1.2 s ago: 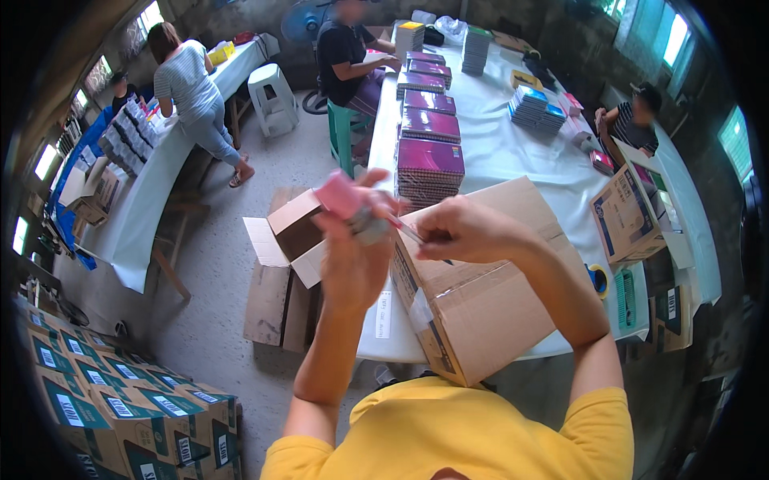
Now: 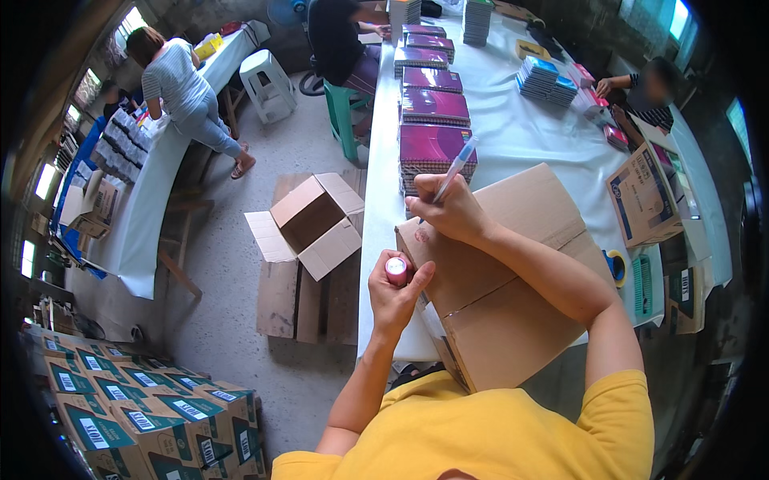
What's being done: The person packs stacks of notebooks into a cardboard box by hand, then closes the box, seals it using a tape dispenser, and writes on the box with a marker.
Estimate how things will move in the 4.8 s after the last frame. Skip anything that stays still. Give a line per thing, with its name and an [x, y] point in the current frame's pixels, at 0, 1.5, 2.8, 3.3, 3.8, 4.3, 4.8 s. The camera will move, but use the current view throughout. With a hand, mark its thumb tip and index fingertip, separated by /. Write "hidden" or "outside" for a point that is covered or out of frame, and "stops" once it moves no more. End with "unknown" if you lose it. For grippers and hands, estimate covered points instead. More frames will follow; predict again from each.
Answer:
pink stamp: [396, 270] [395, 269] [395, 268] [394, 268] [457, 289] [648, 293] [640, 264]
pen with blue cap: [452, 174] [461, 180] [463, 183] [463, 182] [473, 246] [662, 285] [651, 263]
left hand: [431, 263]/[410, 268] [426, 262]/[409, 269] [426, 261]/[408, 269] [424, 262]/[406, 270] [385, 275]/[422, 250] [431, 275]/[388, 236] [359, 307]/[354, 285]
right hand: [408, 201]/[435, 205] [426, 198]/[444, 204] [437, 202]/[453, 207] [438, 201]/[452, 206] [467, 282]/[454, 228] [652, 292]/[656, 292] [648, 261]/[648, 253]

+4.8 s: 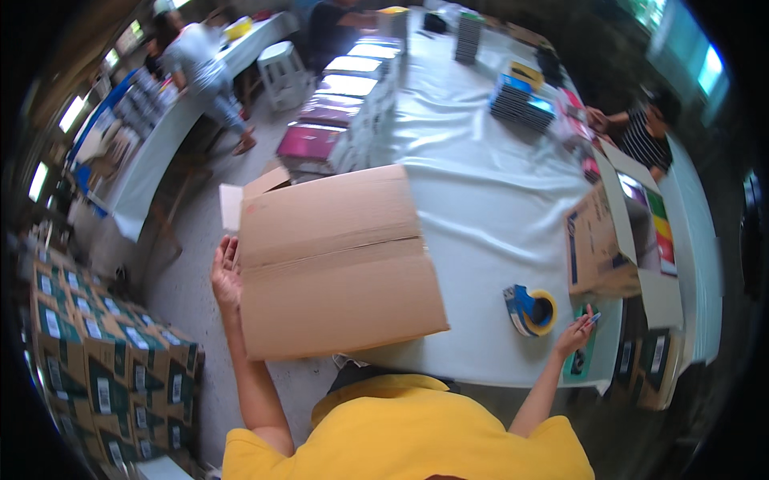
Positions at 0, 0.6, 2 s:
pink stamp: [584, 319] hidden [547, 431]
pen with blue cap: [590, 319] [531, 275] [373, 361]
left hand: [217, 249]/[226, 236] [240, 327]/[238, 323] [310, 385]/[334, 380]
right hand: [586, 315]/[590, 307] [505, 224]/[509, 204] [378, 325]/[386, 316]

